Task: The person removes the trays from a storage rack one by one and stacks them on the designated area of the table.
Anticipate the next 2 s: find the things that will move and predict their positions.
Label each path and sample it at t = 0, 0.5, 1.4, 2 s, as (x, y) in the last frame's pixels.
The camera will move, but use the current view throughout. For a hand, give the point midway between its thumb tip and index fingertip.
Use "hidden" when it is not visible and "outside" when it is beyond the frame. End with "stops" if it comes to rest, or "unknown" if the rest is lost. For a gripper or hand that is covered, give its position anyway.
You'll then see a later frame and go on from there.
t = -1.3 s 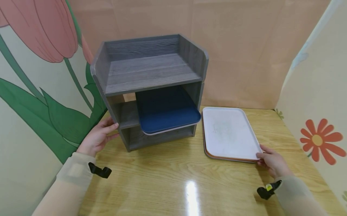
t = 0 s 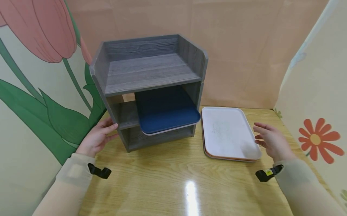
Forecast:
right hand: (258, 125) (236, 114) (204, 113) unknown

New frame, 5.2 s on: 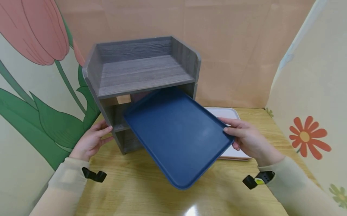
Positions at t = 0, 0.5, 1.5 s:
dark blue tray: (178, 133) (190, 142) hidden
right hand: (226, 124) (241, 127) unknown

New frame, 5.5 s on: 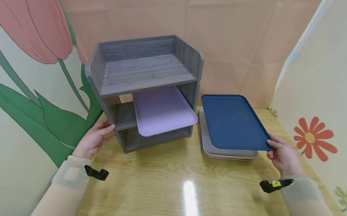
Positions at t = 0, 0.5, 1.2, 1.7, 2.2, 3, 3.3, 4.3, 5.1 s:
dark blue tray: (235, 122) (233, 126) (230, 129) (228, 131) (227, 131) (228, 131) (228, 131) (230, 129) (230, 129)
right hand: (274, 135) (272, 139) (267, 142) (265, 142) (262, 141) (264, 145) (264, 145) (251, 122) (209, 113)

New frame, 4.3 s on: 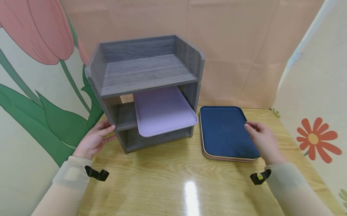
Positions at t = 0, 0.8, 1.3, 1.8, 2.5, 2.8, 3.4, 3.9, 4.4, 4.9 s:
lavender tray: (164, 111) (164, 111) (164, 111) (166, 112) (166, 113) (166, 113) (166, 114) (166, 117) (172, 122) (179, 131)
right hand: (252, 123) (210, 113) (204, 115) (204, 118) (202, 118) (203, 118) (203, 119) (206, 120) (215, 122) (224, 124)

